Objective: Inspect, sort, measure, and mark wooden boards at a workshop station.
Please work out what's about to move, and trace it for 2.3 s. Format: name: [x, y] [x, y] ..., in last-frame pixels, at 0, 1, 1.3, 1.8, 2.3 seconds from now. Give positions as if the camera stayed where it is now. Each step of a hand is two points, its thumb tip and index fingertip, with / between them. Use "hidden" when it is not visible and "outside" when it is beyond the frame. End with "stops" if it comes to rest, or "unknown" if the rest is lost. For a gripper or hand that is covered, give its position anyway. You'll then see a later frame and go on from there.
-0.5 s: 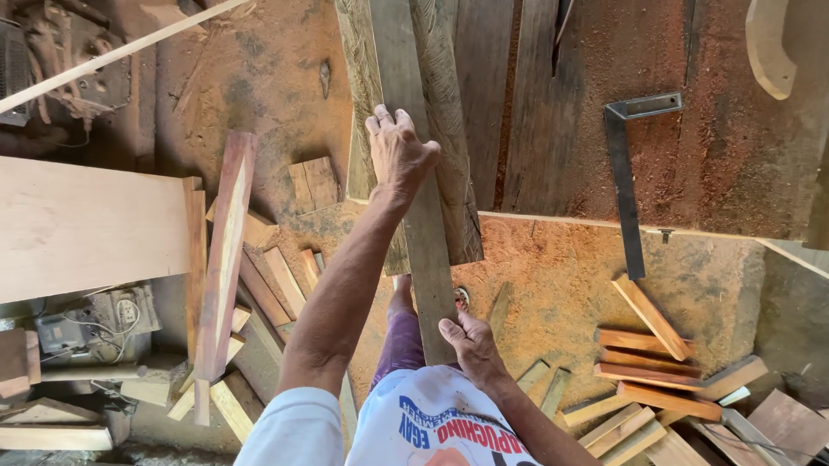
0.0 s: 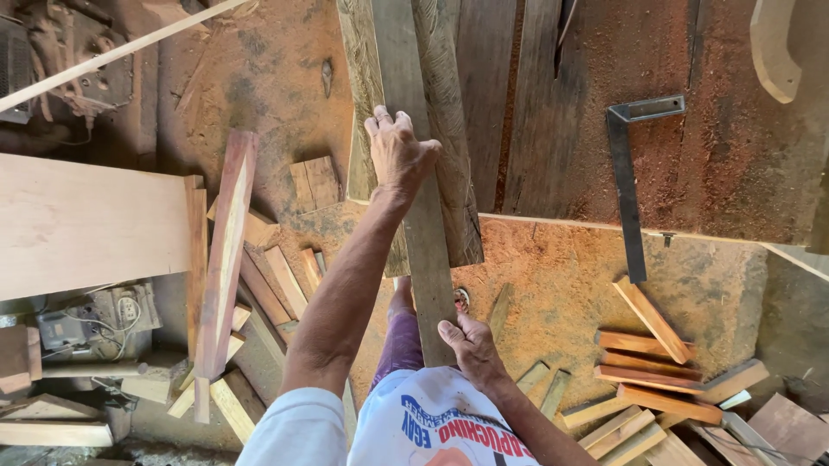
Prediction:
long narrow gray wooden board: [417, 168] [416, 173] [416, 173] [418, 161] [416, 144]
yellow pencil: hidden hidden hidden [488, 255] outside
left hand: [427, 142]/[400, 117] [418, 143]/[404, 126] [418, 139]/[402, 118] [409, 153]/[401, 124] [407, 161]/[403, 111]
right hand: [442, 322]/[435, 324] [439, 318]/[443, 328] [438, 319]/[442, 329] [492, 268]/[487, 261] outside

